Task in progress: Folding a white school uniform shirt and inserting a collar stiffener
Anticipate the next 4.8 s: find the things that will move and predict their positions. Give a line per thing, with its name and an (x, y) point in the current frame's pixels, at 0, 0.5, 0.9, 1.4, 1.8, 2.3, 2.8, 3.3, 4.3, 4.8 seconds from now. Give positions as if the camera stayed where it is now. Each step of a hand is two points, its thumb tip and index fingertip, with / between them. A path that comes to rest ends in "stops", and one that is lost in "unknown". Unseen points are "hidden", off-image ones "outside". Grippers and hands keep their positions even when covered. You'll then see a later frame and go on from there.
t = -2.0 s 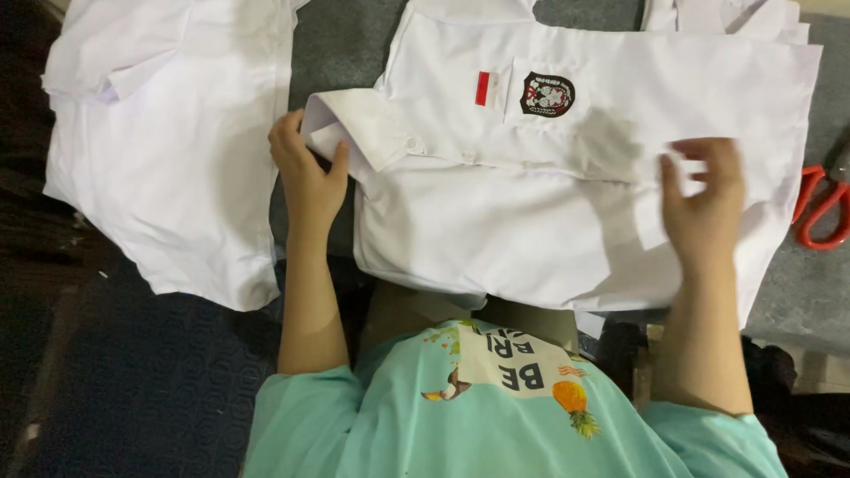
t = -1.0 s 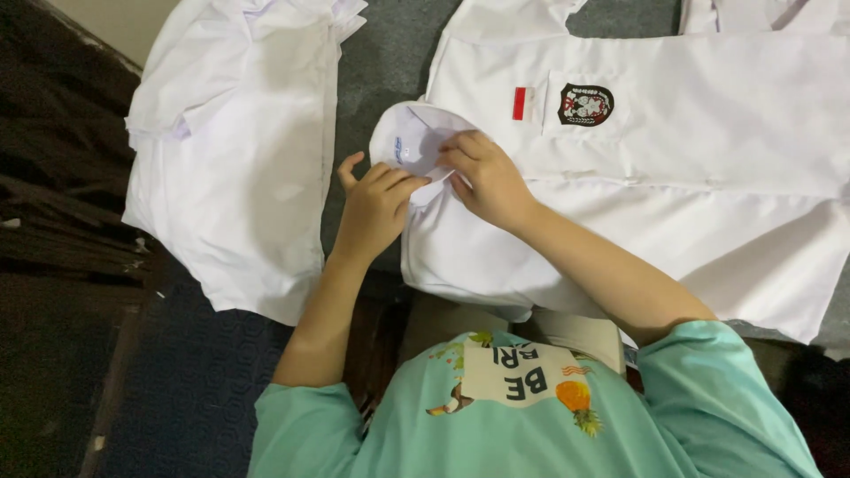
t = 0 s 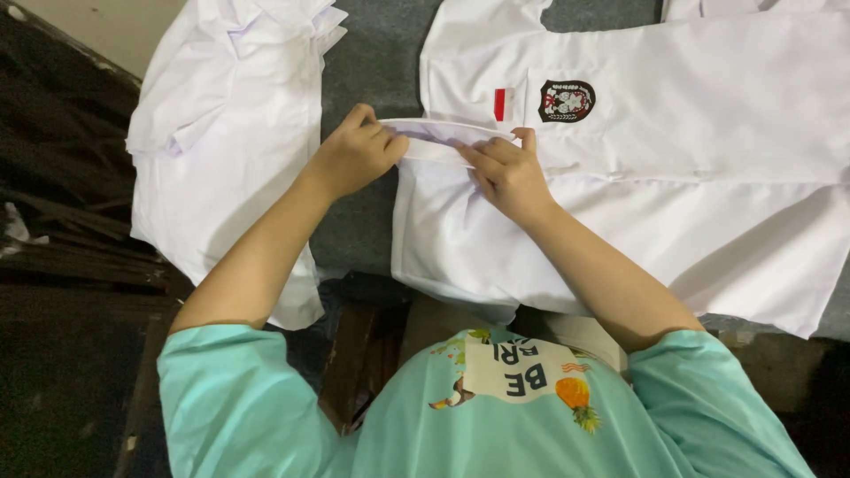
left hand: (390, 134)/(388, 149) (417, 189)/(410, 176) (414, 169)/(400, 155) (405, 174)/(405, 157) (435, 168)/(429, 164) (424, 174)/(415, 170) (455, 173)/(450, 171) (399, 156)/(372, 135) (468, 178)/(460, 176) (440, 159)/(433, 166)
right hand: (472, 160)/(459, 152) (457, 182)/(462, 175) (454, 186)/(457, 167) (459, 188)/(456, 168) (459, 177)/(460, 160) (463, 177)/(463, 163) (466, 175)/(462, 164) (471, 164)/(462, 159) (507, 160)/(497, 145) (500, 160)/(500, 164)

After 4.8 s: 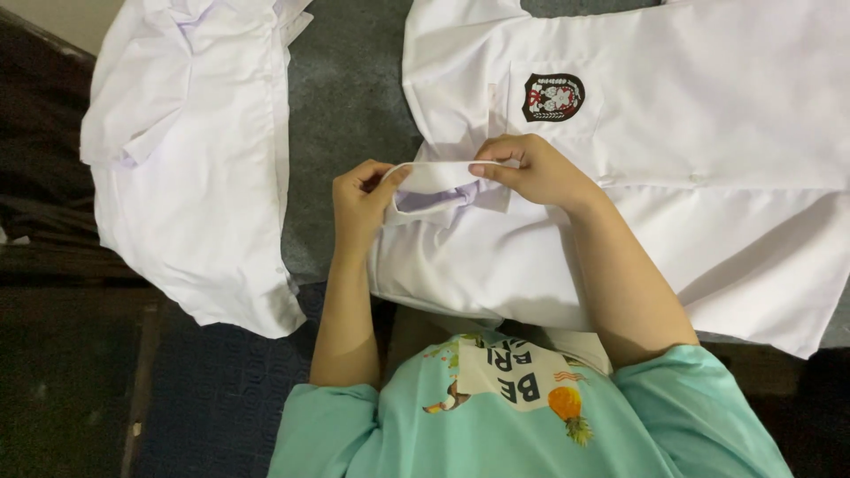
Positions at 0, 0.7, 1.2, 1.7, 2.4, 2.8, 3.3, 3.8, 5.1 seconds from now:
left hand: (412, 171)/(405, 178) (428, 150)/(418, 148) (395, 154)/(369, 187) (386, 154)/(385, 169) (360, 137)/(356, 138) (379, 177)/(368, 149) (379, 188)/(387, 183) (390, 196)/(362, 160) (412, 198)/(416, 179)
right hand: (475, 173)/(475, 178) (465, 191)/(474, 130) (457, 167)/(447, 168) (464, 170)/(460, 179) (463, 168)/(470, 141) (442, 178)/(447, 173) (464, 161)/(465, 166) (488, 144)/(490, 153) (464, 156)/(468, 141)

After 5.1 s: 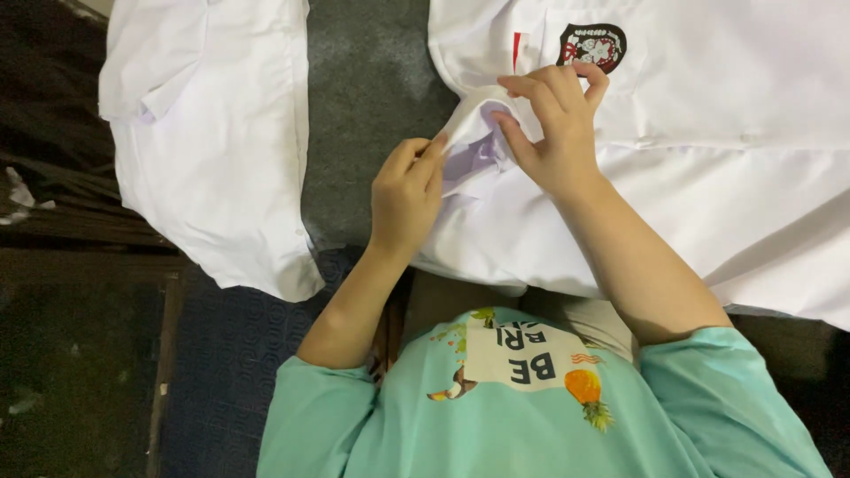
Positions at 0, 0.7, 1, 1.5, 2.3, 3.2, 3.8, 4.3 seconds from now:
white school uniform shirt with badge: (619, 138) (618, 134) (614, 138) (610, 138) (598, 141) (604, 134) (606, 130) (607, 126)
left hand: (438, 155)/(443, 134) (358, 81)/(356, 69) (384, 91)/(383, 89) (366, 77)/(382, 49) (365, 103)/(357, 87) (372, 91)/(380, 73) (365, 81)/(373, 66) (374, 157)/(373, 155)
right hand: (497, 106)/(502, 89) (442, 173)/(445, 106) (440, 192)/(436, 127) (441, 197)/(432, 137) outside (404, 115)/(398, 62) (433, 132)/(402, 105) (407, 139)/(411, 131)

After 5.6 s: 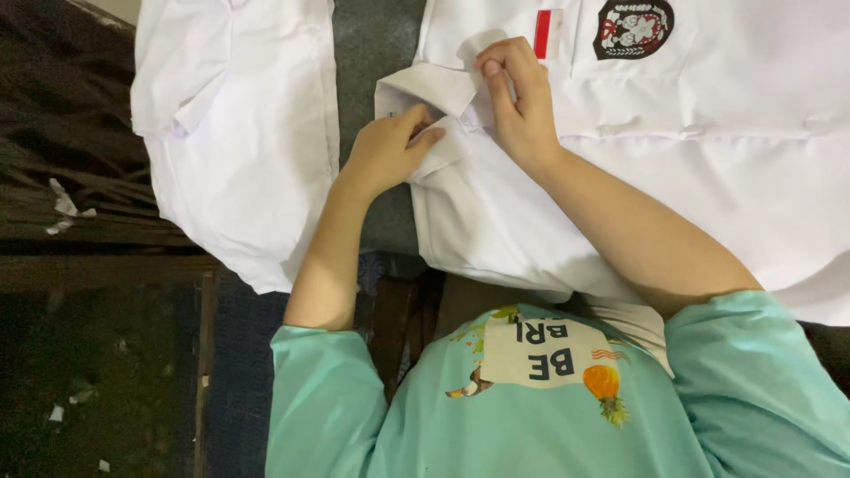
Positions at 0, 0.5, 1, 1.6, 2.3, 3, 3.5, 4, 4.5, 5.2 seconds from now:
left hand: (439, 131)/(424, 135) (396, 136)/(395, 135) (399, 129)/(398, 133) (385, 134)/(397, 142) (396, 138)/(386, 135) (379, 87)/(383, 99) (410, 90)/(417, 97) (399, 79)/(409, 91) (418, 88)/(421, 102) (397, 77)/(405, 86)
right hand: (494, 62)/(480, 72) (426, 144)/(422, 136) (422, 152)/(411, 143) (421, 144)/(413, 137) (427, 149)/(423, 93) (448, 111)/(440, 89) (445, 124)/(436, 104) (444, 128)/(430, 99) (435, 115)/(441, 102) (437, 123)/(449, 134)

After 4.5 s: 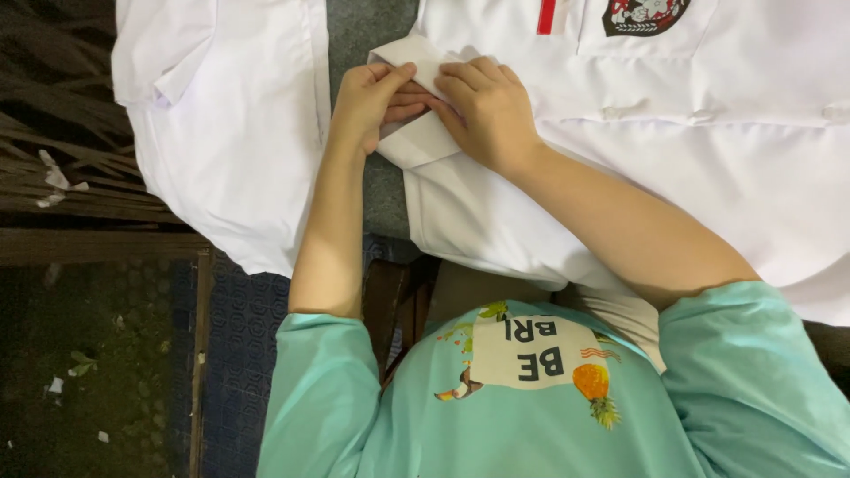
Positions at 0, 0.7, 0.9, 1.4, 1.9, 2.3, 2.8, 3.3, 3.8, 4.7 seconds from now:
white school uniform shirt with badge: (667, 114) (667, 115) (669, 116) (671, 117) (661, 118) (667, 116) (664, 116) (648, 123) stops
left hand: (416, 66)/(419, 80) (396, 53)/(404, 63) (388, 56)/(391, 58) (357, 56)/(379, 55) (390, 136)/(397, 134) (380, 143)/(370, 138) (386, 144)/(361, 119) (385, 150)/(366, 115) (427, 177)/(406, 153) (421, 170)/(407, 172)
right hand: (433, 95)/(440, 81) (436, 104)/(448, 116) (438, 110)/(447, 116) (438, 109)/(449, 119) (428, 132)/(405, 97) (431, 133)/(409, 85) (426, 134)/(412, 82) (416, 126)/(419, 119) (414, 127)/(423, 122) (416, 119)/(423, 119)

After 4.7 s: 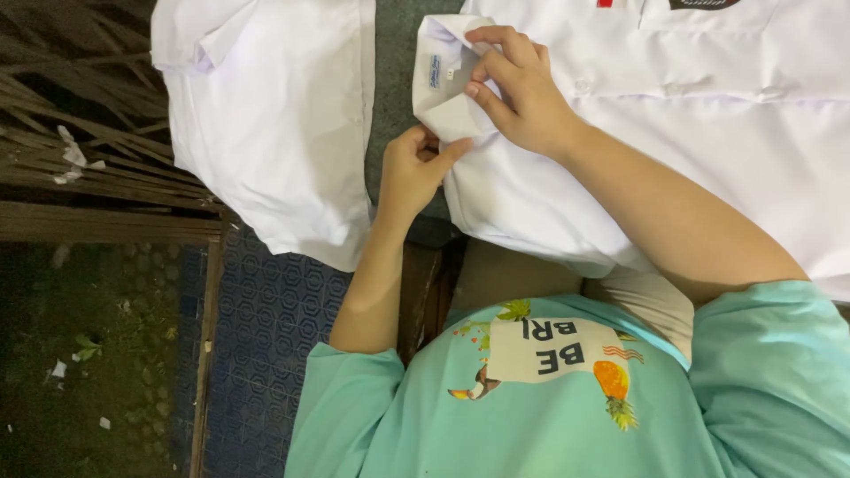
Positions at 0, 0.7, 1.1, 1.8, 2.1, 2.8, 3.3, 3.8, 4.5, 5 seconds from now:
left hand: (469, 144)/(451, 147) (435, 139)/(426, 98) (433, 112)/(422, 86) (424, 115)/(416, 88) (414, 132)/(431, 87) (449, 130)/(451, 121) (445, 129)/(437, 129) (456, 132)/(447, 133) (455, 132)/(448, 126) (435, 122)/(434, 116)
right hand: (469, 88)/(476, 89) (451, 119)/(441, 101) (446, 124)/(426, 81) (462, 110)/(463, 107) (448, 122)/(465, 105) (464, 126)/(474, 131) (464, 126)/(474, 128) (465, 127)/(470, 127) (465, 125)/(472, 128) (477, 93)/(481, 76)

